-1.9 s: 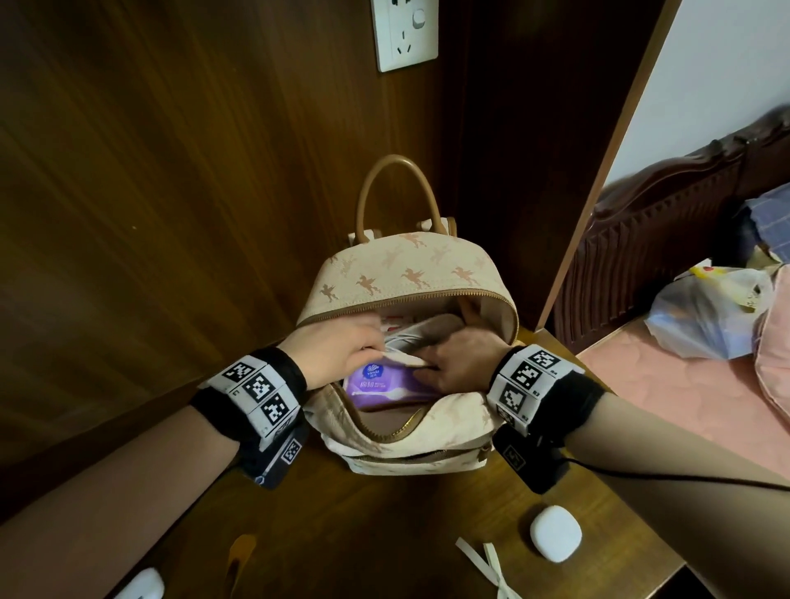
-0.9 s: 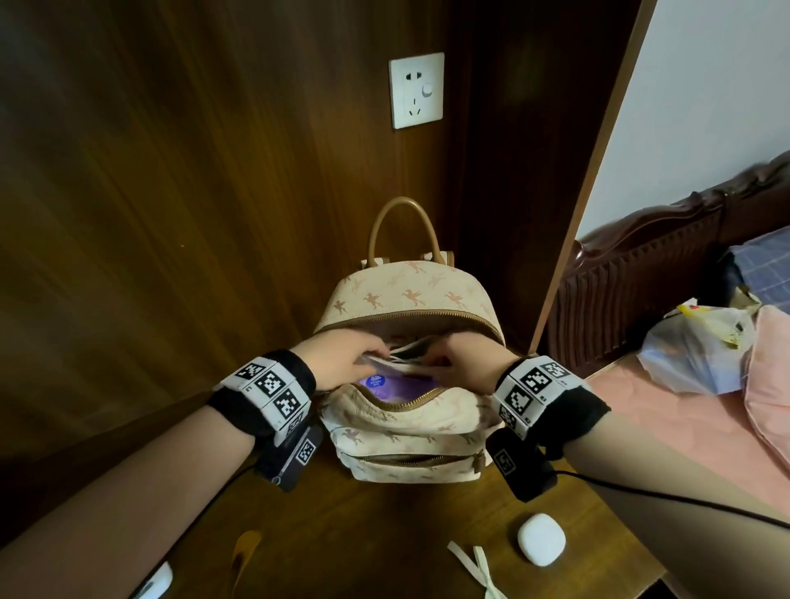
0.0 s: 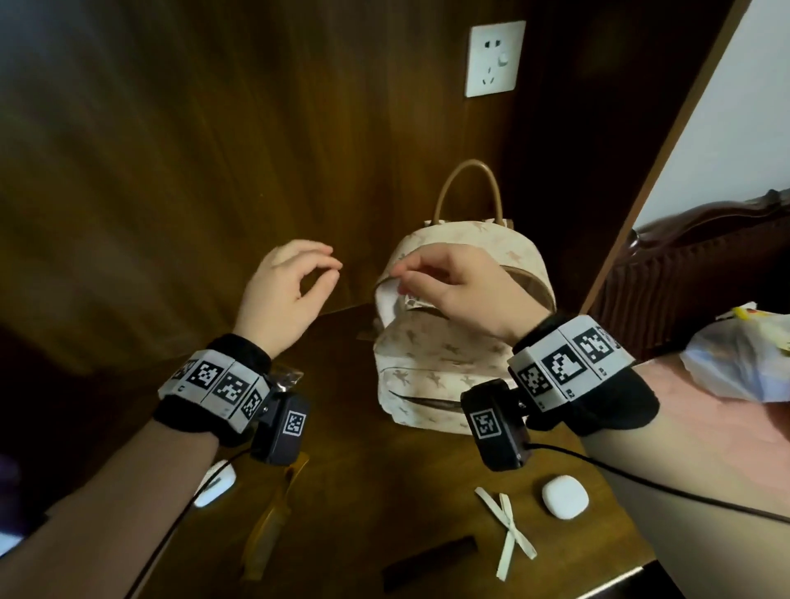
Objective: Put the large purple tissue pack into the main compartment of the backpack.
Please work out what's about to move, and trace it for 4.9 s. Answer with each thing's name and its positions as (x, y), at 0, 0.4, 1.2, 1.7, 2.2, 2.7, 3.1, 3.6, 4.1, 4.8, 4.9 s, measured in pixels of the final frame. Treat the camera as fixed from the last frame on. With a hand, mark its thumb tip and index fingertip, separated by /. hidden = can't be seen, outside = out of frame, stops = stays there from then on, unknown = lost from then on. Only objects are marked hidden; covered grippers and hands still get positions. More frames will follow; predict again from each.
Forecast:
cream patterned backpack: (457, 327) (457, 327) (457, 327) (457, 327) (457, 327) (457, 327) (457, 327) (457, 327) (457, 327) (457, 371) (456, 371)
large purple tissue pack: hidden outside outside outside outside outside (64, 385) (289, 270) (510, 210) (452, 297) (452, 303)
left hand: (332, 272)/(339, 269) (135, 359)/(138, 345) outside (14, 522)/outside (5, 545)/outside (11, 544)/outside (68, 460)/(15, 407) (261, 353)/(244, 271) (415, 298)/(388, 227) (420, 375)/(394, 270) (423, 377)/(394, 266)
right hand: (401, 275)/(386, 277) (246, 338)/(234, 342) (123, 480)/(116, 475) (161, 480)/(167, 467) (202, 488)/(211, 471) (161, 554)/(168, 543) (181, 412)/(182, 409) (332, 229)/(343, 253) (560, 182)/(557, 194) (489, 295)/(517, 263) (489, 308)/(517, 268)

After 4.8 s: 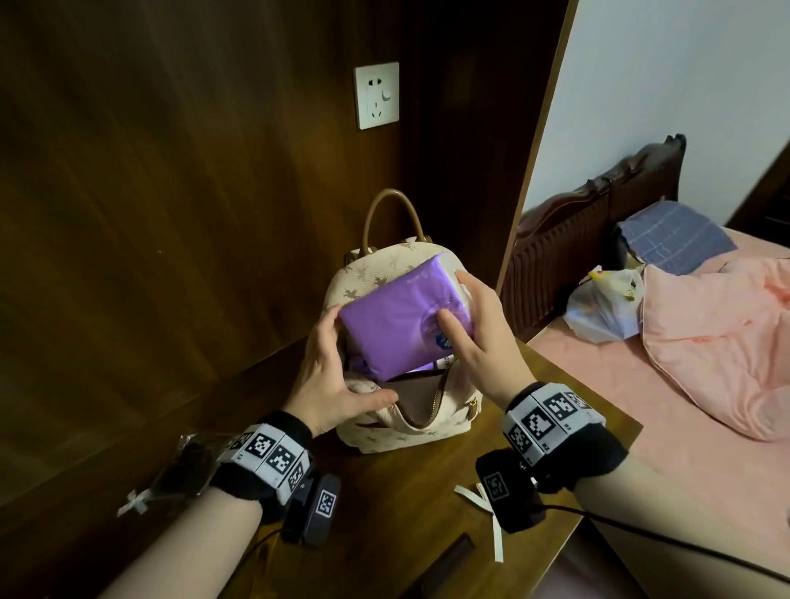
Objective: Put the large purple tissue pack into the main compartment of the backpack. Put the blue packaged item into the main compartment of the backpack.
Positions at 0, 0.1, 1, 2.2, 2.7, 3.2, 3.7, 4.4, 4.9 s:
cream patterned backpack: (405, 383) (403, 384) (400, 338) (412, 345) (407, 347) (408, 358) stops
large purple tissue pack: (405, 317) (406, 322) (394, 352) (422, 347) (410, 350) (408, 365) (394, 373) (362, 360) (362, 360)
left hand: (394, 399)/(337, 303) (397, 399)/(337, 299) (396, 412)/(374, 310) (349, 340)/(351, 330) (363, 333)/(351, 336) (363, 332)/(351, 337) (361, 340)/(353, 344) (327, 357)/(333, 357) (167, 521)/(174, 508)
right hand: (439, 308)/(451, 274) (441, 319)/(453, 278) (425, 378)/(412, 331) (459, 350)/(454, 333) (438, 345)/(455, 362) (433, 362)/(464, 380) (416, 375)/(440, 392) (421, 331)/(415, 331) (225, 516)/(229, 509)

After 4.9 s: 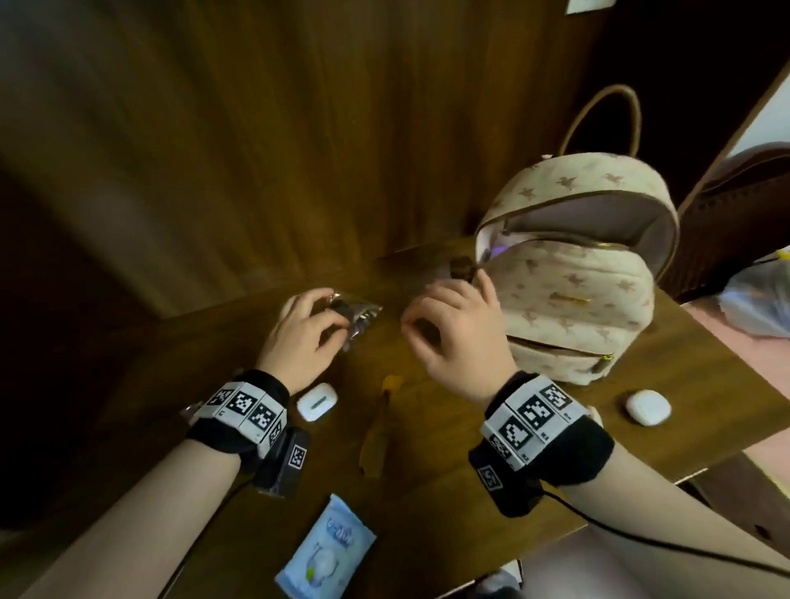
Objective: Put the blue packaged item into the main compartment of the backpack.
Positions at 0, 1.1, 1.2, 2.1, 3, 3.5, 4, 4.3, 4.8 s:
cream patterned backpack: (574, 266) (574, 266) (574, 266) (574, 266) (546, 275) (541, 284) (544, 299) (541, 325) (545, 323)
large purple tissue pack: (497, 251) (497, 251) (497, 251) (497, 251) (497, 251) (497, 251) (497, 251) (497, 251) (535, 315)
blue wet wipes pack: (325, 551) (303, 538) (306, 510) (677, 153) (644, 229) (631, 234) (609, 233) (611, 254) (610, 259)
left hand: (341, 332)/(345, 327) (262, 440)/(257, 419) (267, 427)/(263, 406) (513, 224)/(511, 224) (578, 291)/(558, 305) (582, 295)/(565, 306) (571, 284)/(556, 318) (559, 309)/(547, 333) (547, 311)/(559, 328)
right hand: (406, 328)/(405, 327) (339, 511)/(338, 491) (346, 488)/(346, 474) (676, 185)/(730, 190) (617, 263)/(638, 255) (602, 270)/(619, 261) (607, 271)/(623, 269) (611, 286)/(616, 286) (625, 289)/(616, 274)

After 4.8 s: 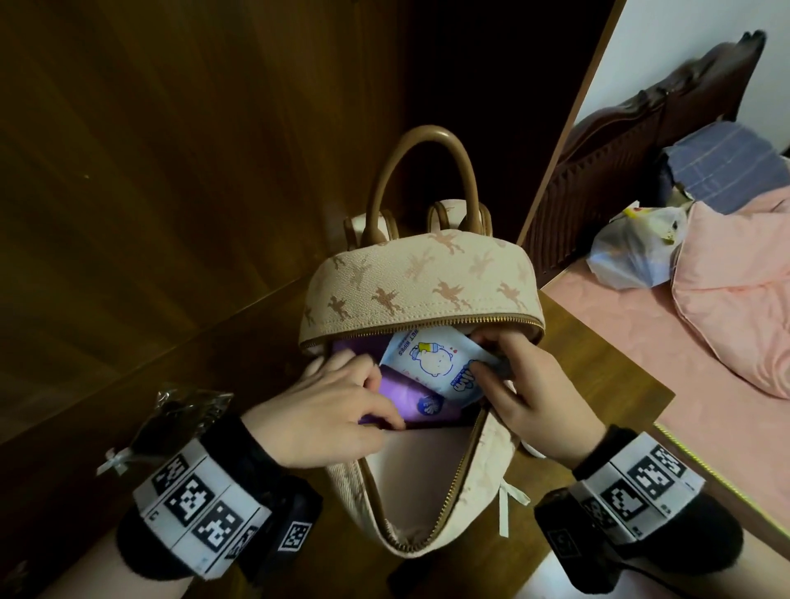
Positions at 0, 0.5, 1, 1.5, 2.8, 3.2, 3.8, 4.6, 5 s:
cream patterned backpack: (422, 371) (417, 356) (417, 361) (411, 377) (419, 358) (417, 348) (415, 339) (416, 350) (419, 348)
large purple tissue pack: (397, 389) (385, 354) (409, 349) (420, 369) (415, 346) (414, 340) (412, 337) stops
blue wet wipes pack: (438, 363) (444, 365) (456, 388) (423, 427) (422, 413) (414, 405) (415, 389) hidden hidden
left hand: (386, 432)/(420, 415) (397, 403)/(420, 404) (411, 430)/(404, 418) (402, 442)/(406, 422) (405, 417)/(409, 397) (405, 404)/(408, 386) (412, 393)/(413, 376) (411, 392)/(415, 378) (409, 380)/(412, 377)
right hand: (476, 366)/(466, 343) (484, 367)/(475, 356) (492, 383)/(482, 374) (443, 434)/(434, 428) (451, 400)/(435, 401) (429, 401)/(410, 398) (427, 387)/(425, 400) (426, 428)/(421, 419) (417, 426)/(412, 402)

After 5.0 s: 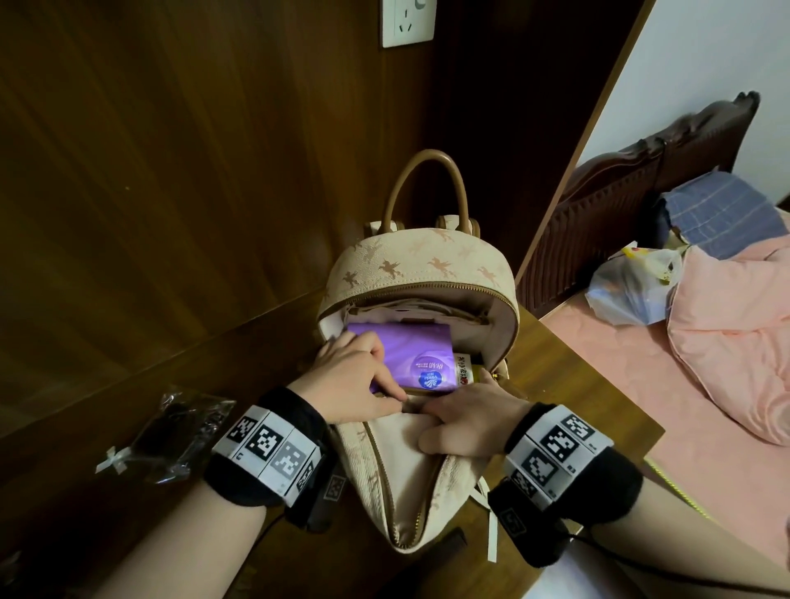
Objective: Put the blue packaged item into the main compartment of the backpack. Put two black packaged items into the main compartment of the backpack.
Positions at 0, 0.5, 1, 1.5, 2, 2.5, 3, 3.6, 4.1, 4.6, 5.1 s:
cream patterned backpack: (420, 368) (419, 345) (416, 354) stops
large purple tissue pack: (410, 356) (374, 343) stops
black item in clear wrapper: hidden hidden outside outside outside (40, 590) (47, 589) (74, 396) (267, 252) (411, 265) (431, 309)
left hand: (409, 397)/(412, 394) (408, 372)/(383, 393) (345, 349)/(369, 374) (290, 396)/(315, 351) (85, 493)/(107, 471) outside outside (55, 451)/outside (171, 267)/(133, 222) (373, 279)/(361, 225) (380, 341)/(374, 307)
right hand: (415, 441)/(410, 419) (435, 383)/(418, 391) (475, 332)/(477, 363) (460, 332)/(454, 352) (274, 446)/(277, 442) (148, 529)/(140, 524) (167, 511)/(160, 507) (77, 442)/(110, 374) (286, 266)/(298, 202) (463, 256)/(475, 235) (467, 315)/(487, 273)

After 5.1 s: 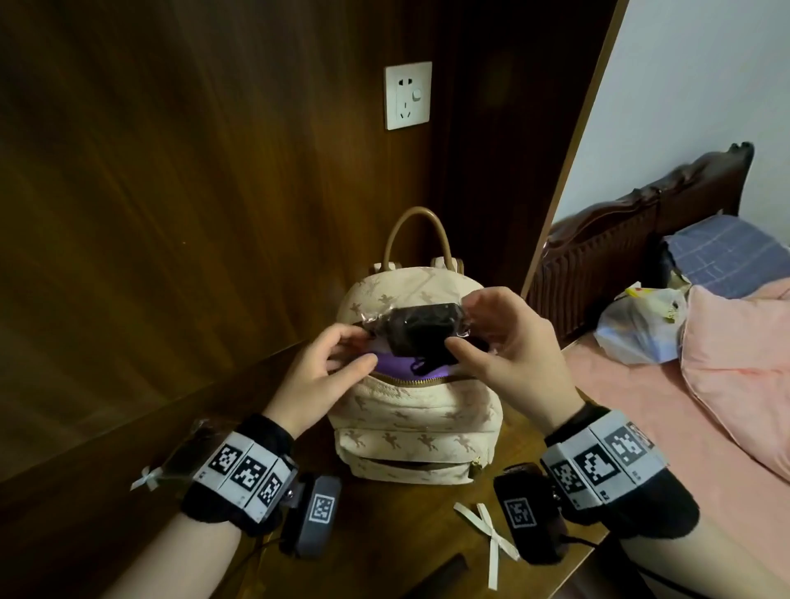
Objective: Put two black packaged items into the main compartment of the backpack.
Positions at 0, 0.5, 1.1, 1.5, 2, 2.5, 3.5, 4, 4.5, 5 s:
black item in clear wrapper: (422, 336) (401, 372) (402, 381) (398, 372) (393, 375) (394, 373) (400, 352) stops
black item in clear wrapper: (197, 450) (197, 450) (197, 450) (197, 450) (197, 450) (197, 450) (222, 448) (216, 449) (214, 454) (171, 358)
left hand: (376, 360)/(374, 334) (371, 403)/(349, 341) (363, 398)/(356, 353) (362, 393)/(366, 367) (364, 392)/(374, 362) (334, 372)/(345, 367) (201, 417)/(195, 414) (206, 459)/(180, 455) (213, 464)/(183, 446) (161, 380)/(130, 334)
right hand: (447, 337)/(461, 304) (416, 368)/(431, 349) (413, 367)/(425, 365) (417, 346)/(425, 363) (403, 397)/(422, 396) (419, 370)/(423, 354) (271, 394)/(257, 390) (255, 436)/(245, 435) (248, 453)/(237, 441) (197, 393)/(217, 324)

